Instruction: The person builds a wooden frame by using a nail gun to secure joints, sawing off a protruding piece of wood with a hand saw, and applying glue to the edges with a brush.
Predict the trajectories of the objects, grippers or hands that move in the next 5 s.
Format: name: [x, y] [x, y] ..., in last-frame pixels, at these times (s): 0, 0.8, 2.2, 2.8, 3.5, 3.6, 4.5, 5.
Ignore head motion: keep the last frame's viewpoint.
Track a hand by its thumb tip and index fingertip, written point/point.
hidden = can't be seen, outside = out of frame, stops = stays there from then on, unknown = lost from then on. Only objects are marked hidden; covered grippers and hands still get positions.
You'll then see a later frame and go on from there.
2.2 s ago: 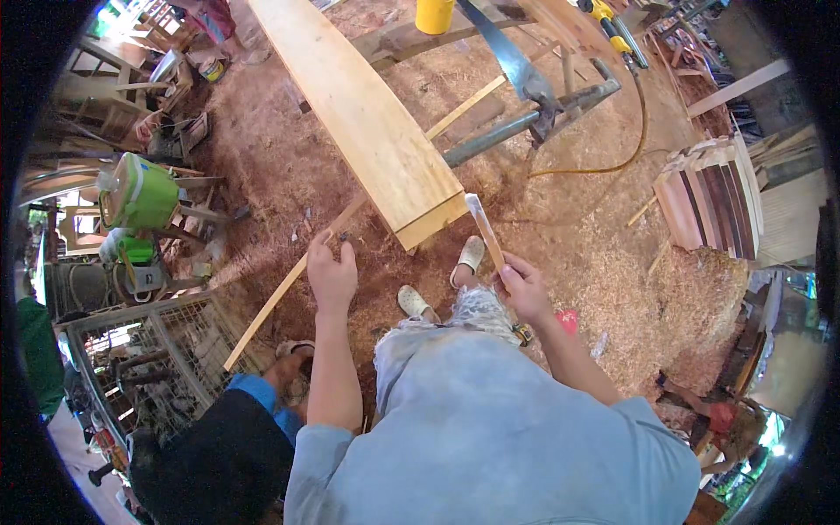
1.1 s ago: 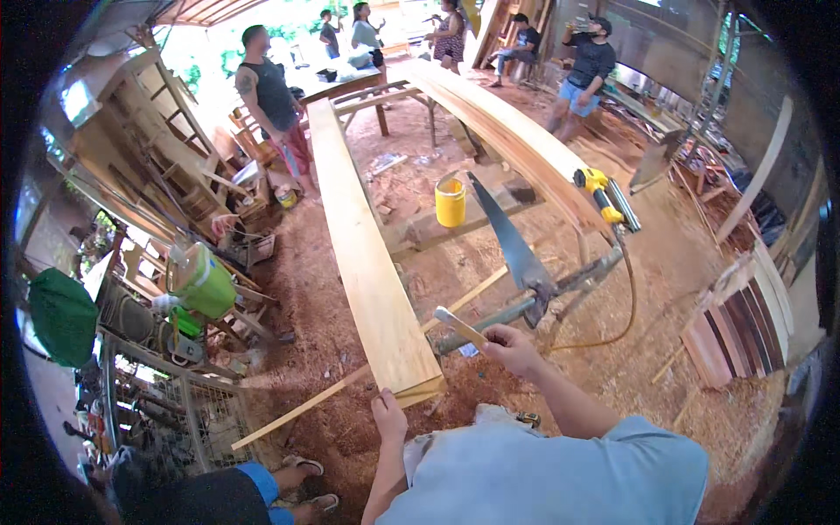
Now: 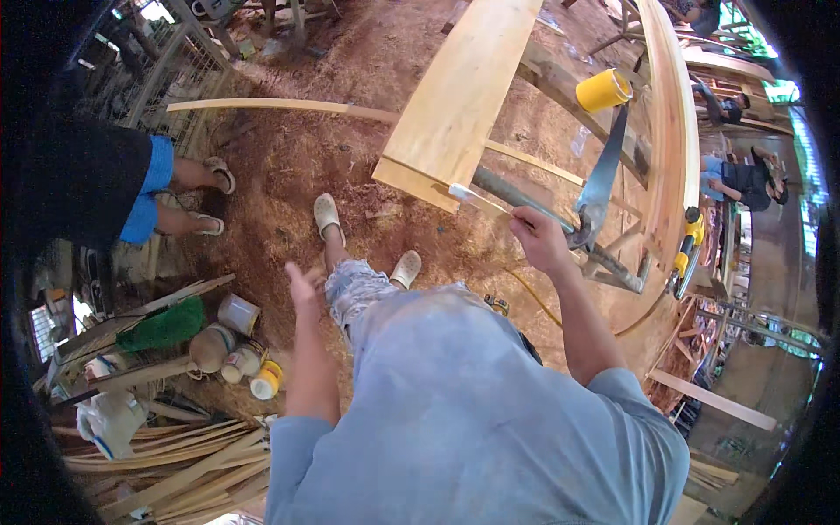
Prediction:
flat wooden glue stick with white tip: [493, 209] [507, 203] [509, 211] [507, 210] [480, 202] [480, 198] [478, 187] [484, 200]
left hand: [288, 261]/[317, 265] [295, 292]/[315, 301] [292, 296]/[317, 309] [290, 296]/[314, 308] [291, 293]/[313, 303] [291, 292]/[313, 302] [296, 294]/[313, 305] [295, 297]/[306, 303]
right hand: [513, 220]/[515, 212] [518, 219]/[519, 213] [526, 225]/[527, 216] [516, 224]/[517, 216] [502, 215]/[503, 208] [499, 213]/[501, 207] [496, 207]/[496, 201] [507, 215]/[508, 209]

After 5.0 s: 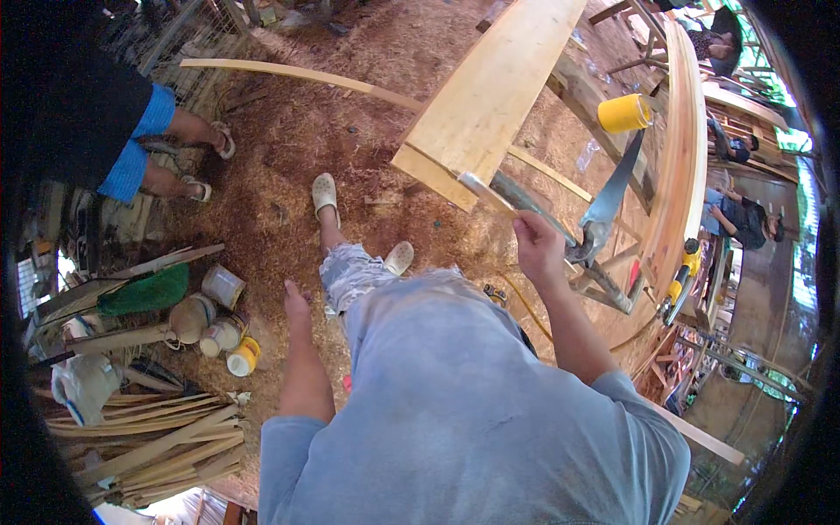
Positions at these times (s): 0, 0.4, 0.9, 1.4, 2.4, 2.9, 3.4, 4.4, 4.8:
flat wooden glue stick with white tip: [496, 202] [484, 198] [476, 187] [475, 184] [454, 177] [487, 186] [466, 196] [465, 188] [467, 183]
left hand: [285, 276]/[295, 283] [285, 273]/[300, 283] [285, 274]/[307, 291] [286, 277]/[296, 285] [292, 276]/[308, 293] [261, 200]/[279, 224] [273, 197]/[282, 214] [266, 205]/[283, 232] [264, 204]/[282, 229]
right hand: [516, 220]/[518, 215] [509, 214]/[512, 208] [500, 201]/[504, 192] [497, 200]/[500, 193] [480, 187]/[486, 178] [505, 203]/[513, 196] [486, 216]/[491, 204] [485, 206]/[486, 196] [482, 201]/[483, 191]

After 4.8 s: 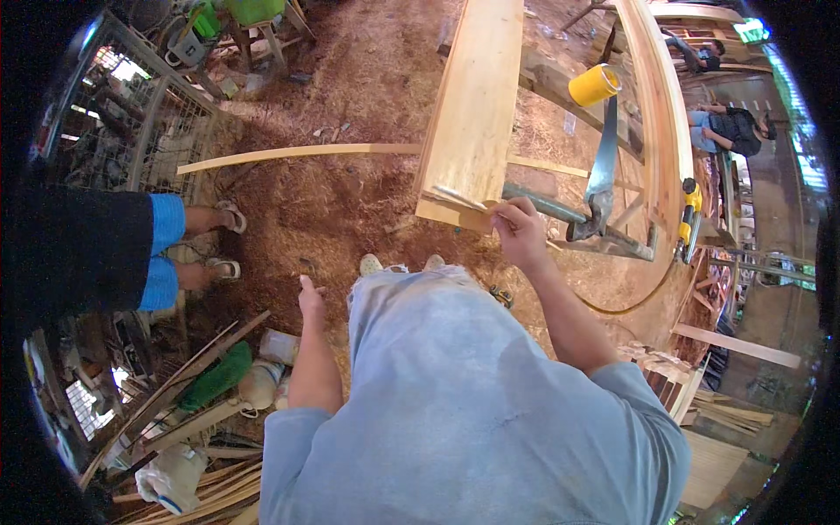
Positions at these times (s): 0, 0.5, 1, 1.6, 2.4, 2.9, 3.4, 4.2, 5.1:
flat wooden glue stick with white tip: [476, 206] [475, 201] [486, 218] [561, 177] [578, 165] [572, 166] [573, 177] [624, 158] [621, 190]
left hand: [301, 269]/[323, 285] [297, 257]/[309, 271] [293, 250]/[302, 265] [430, 188]/[403, 188] [385, 197]/[397, 210] [389, 195]/[411, 203] [393, 192]/[410, 197] [344, 277]/[334, 284] [305, 183]/[295, 181]
right hand: [494, 217]/[492, 209] [496, 214]/[498, 206] [510, 226]/[510, 219] [557, 199]/[560, 193] [578, 183]/[576, 177] [573, 185]/[571, 178] [573, 195]/[572, 189] [618, 174]/[617, 168] [593, 185]/[589, 185]

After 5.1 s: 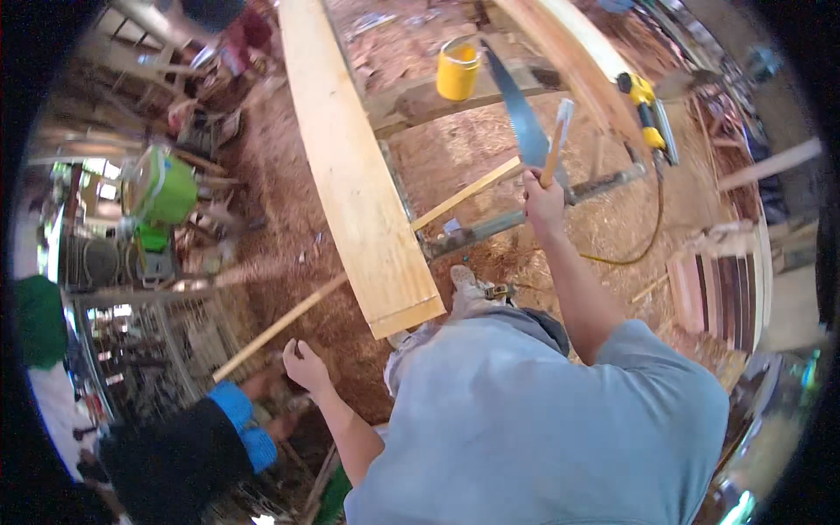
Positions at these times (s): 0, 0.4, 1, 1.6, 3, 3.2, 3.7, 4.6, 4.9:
flat wooden glue stick with white tip: [554, 152] [576, 198] [565, 198] [588, 154] [547, 99] [556, 95] [553, 158] [534, 228] [529, 241]
long thin wooden strip: [343, 278] [343, 278] [344, 297] [340, 322] [403, 256] [403, 256] [420, 245] [409, 302] [427, 306]
hand saw: [526, 129] [526, 129] [544, 141] [579, 75] [491, 74] stops
left hand: [301, 338]/[295, 339] [323, 298]/[311, 289] [329, 305]/[322, 295] [344, 313]/[336, 311] [365, 354]/[356, 358] [352, 351]/[348, 353] [305, 322]/[298, 326] [365, 349]/[357, 342] [391, 358]/[383, 351]
right hand: [523, 171]/[522, 171] [557, 211]/[564, 213] [545, 202]/[550, 203] [559, 146]/[557, 149] [531, 108]/[529, 113] [542, 110]/[541, 114] [561, 169]/[556, 177] [522, 234]/[516, 242] [516, 251]/[518, 250]

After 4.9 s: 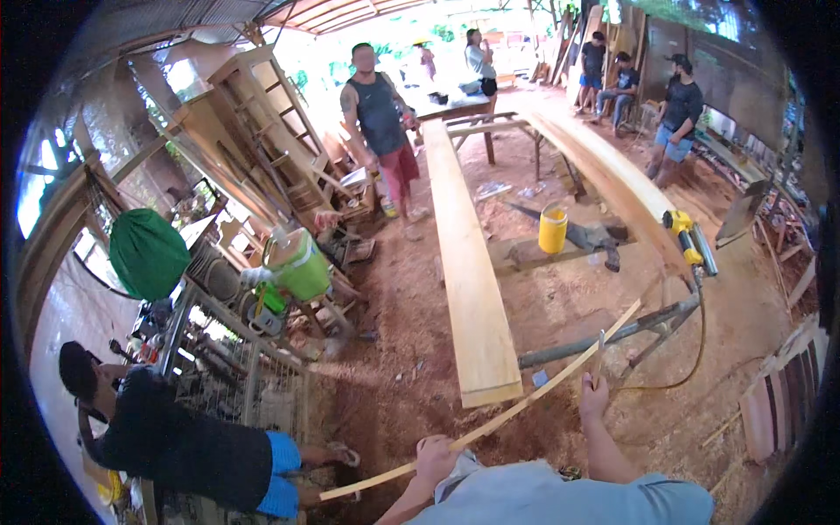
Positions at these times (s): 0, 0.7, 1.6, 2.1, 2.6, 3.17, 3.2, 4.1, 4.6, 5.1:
flat wooden glue stick with white tip: [598, 364] [554, 383] [582, 365] [593, 370] [608, 359] [599, 340] [600, 339] [600, 340] [608, 360] [611, 372]
long thin wooden strip: [505, 416] [523, 417] [547, 397] [559, 398] [558, 396] [533, 365] [533, 364] [534, 340] [522, 337] [511, 336]
left hand: [463, 446]/[457, 440] [505, 431]/[505, 429] [473, 430]/[468, 417] [331, 446]/[321, 441] [402, 462]/[406, 460] [404, 411]/[398, 403] [404, 410]/[398, 400] [430, 374]/[430, 362] [418, 366]/[416, 357] [399, 366]/[396, 358]
right hand: [587, 371]/[589, 373] [546, 396]/[552, 400] [560, 374]/[560, 377] [572, 382]/[571, 374] [587, 370]/[584, 364] [587, 337]/[584, 331] [586, 337]/[583, 331] [586, 362]/[589, 357] [594, 383]/[594, 381] [594, 397]/[601, 391]

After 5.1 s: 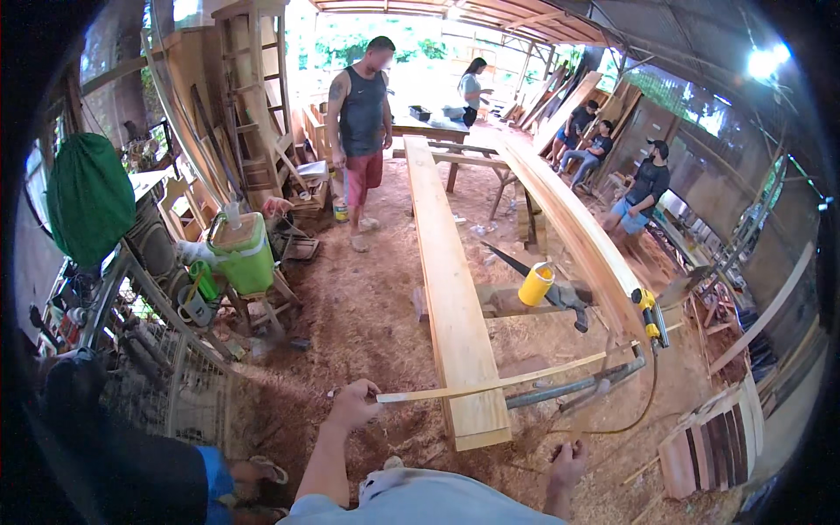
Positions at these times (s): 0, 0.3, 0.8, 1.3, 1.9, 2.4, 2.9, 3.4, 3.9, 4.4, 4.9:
flat wooden glue stick with white tip: [583, 420] [567, 413] [565, 424] [549, 405] [563, 318] [550, 267] [570, 276] [571, 289] [585, 307] [605, 454] [548, 522]
left hand: [379, 403]/[375, 393] [333, 405]/[330, 397] [348, 345]/[338, 343] [367, 365]/[357, 360] [332, 399]/[339, 406] [316, 490]/[315, 495] [318, 481]/[323, 487] [322, 481]/[323, 483] [346, 452]/[346, 455] [366, 407]/[367, 415] [386, 397]/[395, 400]
right hand: [567, 441]/[571, 435] [550, 440]/[554, 433] [550, 440]/[549, 437] [541, 424]/[543, 421] [576, 342]/[577, 339] [560, 268]/[561, 269] [587, 273]/[586, 274] [588, 294]/[587, 294] [591, 337]/[589, 332] [623, 440]/[625, 436] [577, 506]/[579, 504]

